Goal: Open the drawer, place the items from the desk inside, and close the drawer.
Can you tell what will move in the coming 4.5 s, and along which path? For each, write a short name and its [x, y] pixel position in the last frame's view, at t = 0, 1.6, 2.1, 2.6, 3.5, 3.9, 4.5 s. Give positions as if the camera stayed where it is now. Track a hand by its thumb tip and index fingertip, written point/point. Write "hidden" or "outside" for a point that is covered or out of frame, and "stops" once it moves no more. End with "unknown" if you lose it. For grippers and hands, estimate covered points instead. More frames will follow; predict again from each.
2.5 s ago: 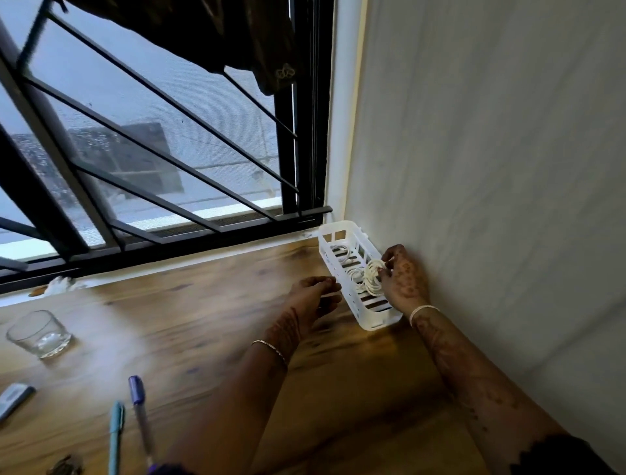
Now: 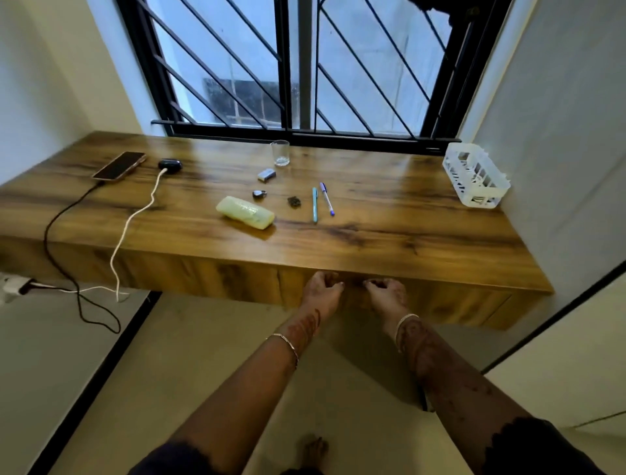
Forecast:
wooden drawer: [401, 297] [388, 311] [368, 321] [375, 334] [381, 351] stops
left hand: [340, 282]/[335, 274] [305, 294]/[299, 271] [303, 301]/[300, 302] [298, 307]/[294, 327] [300, 307]/[293, 313] [275, 266]/[269, 255] [221, 210]/[217, 201]

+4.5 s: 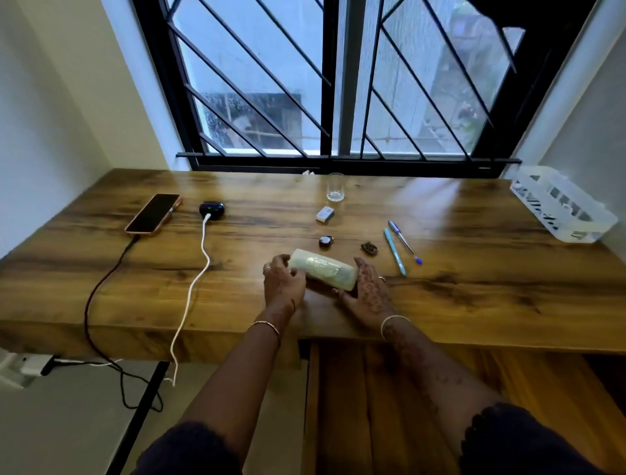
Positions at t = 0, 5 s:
pale green glasses case: [323, 268] [400, 389]
small wristwatch: [326, 241] [352, 394]
dark metal keychain: [369, 249] [386, 405]
left hand: [297, 270]/[288, 258] [341, 399]/[348, 379]
right hand: [337, 290]/[358, 256] [383, 411]/[381, 392]

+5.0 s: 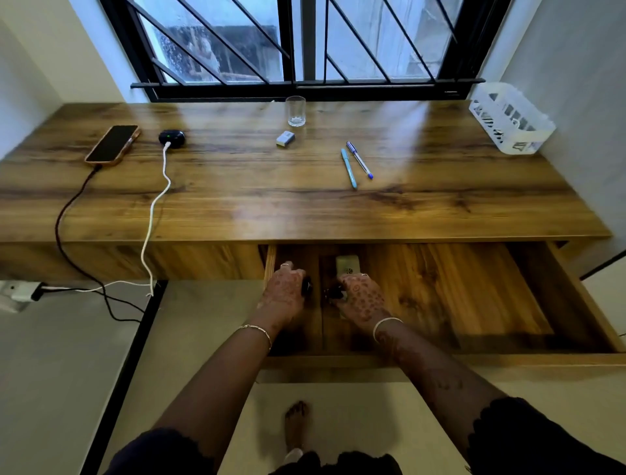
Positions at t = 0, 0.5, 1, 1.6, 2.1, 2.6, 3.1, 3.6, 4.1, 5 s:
small grey-blue box: [286, 139] [286, 139] [286, 139] [286, 139] [286, 139] [293, 145] [321, 191] [358, 285] hidden hidden
teal pen: [349, 168] [349, 168] [349, 168] [349, 168] [348, 163] [348, 158] [365, 189] [402, 285] [410, 298] [403, 294]

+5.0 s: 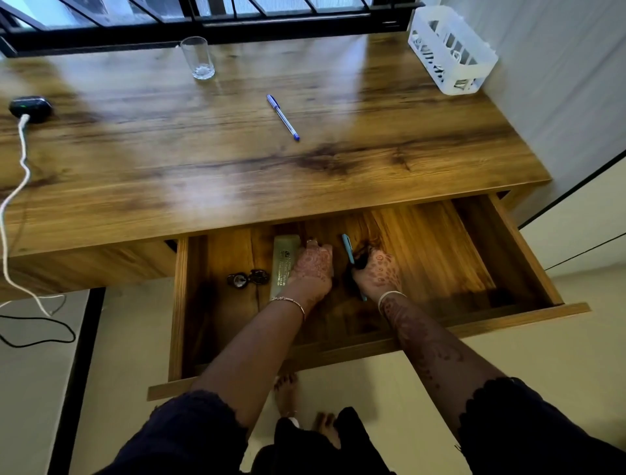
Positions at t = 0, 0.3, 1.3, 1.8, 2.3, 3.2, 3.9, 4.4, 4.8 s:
blue-capped ballpoint pen: [284, 118] [284, 118] [284, 118] [280, 113] [285, 106] [258, 77] [296, 92] [392, 197] [420, 257]
small clear drinking glass: [198, 59] [198, 59] [198, 59] [198, 59] [198, 59] [198, 55] [231, 75] [346, 195] [384, 246]
left hand: [323, 273]/[328, 248] [304, 269]/[297, 256] [241, 177]/[237, 160] [204, 141]/[204, 128] [214, 125]/[206, 111] [217, 70]/[184, 47] [252, 90]/[225, 70] [364, 209]/[333, 182] [397, 266]/[373, 234]
right hand: [352, 265]/[358, 258] [351, 261]/[358, 254] [299, 165]/[307, 148] [276, 123]/[288, 120] [289, 117]/[294, 118] [262, 85]/[262, 89] [305, 108]/[307, 110] [392, 206]/[395, 206] [417, 264]/[425, 262]

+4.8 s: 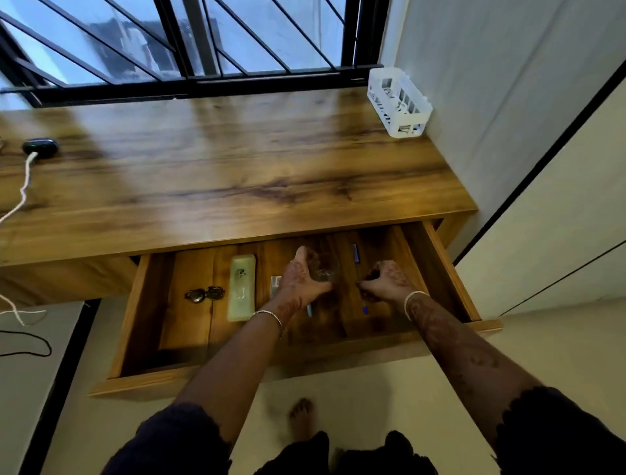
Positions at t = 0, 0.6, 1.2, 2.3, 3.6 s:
wooden drawer: [298, 309] [298, 309] [298, 309] [317, 284] [315, 251]
blue-capped ballpoint pen: [360, 277] [357, 277] [352, 276] [344, 280] hidden
small clear drinking glass: [322, 264] [330, 265] [321, 278] [321, 278] hidden
left hand: [335, 283]/[317, 255] [340, 282]/[322, 253] [306, 308]/[298, 298] [228, 343]/[232, 334] [193, 247]/[201, 245]
right hand: [358, 284]/[365, 281] [355, 283]/[365, 278] [344, 291]/[350, 282] [326, 312]/[337, 310] [263, 233]/[291, 233]

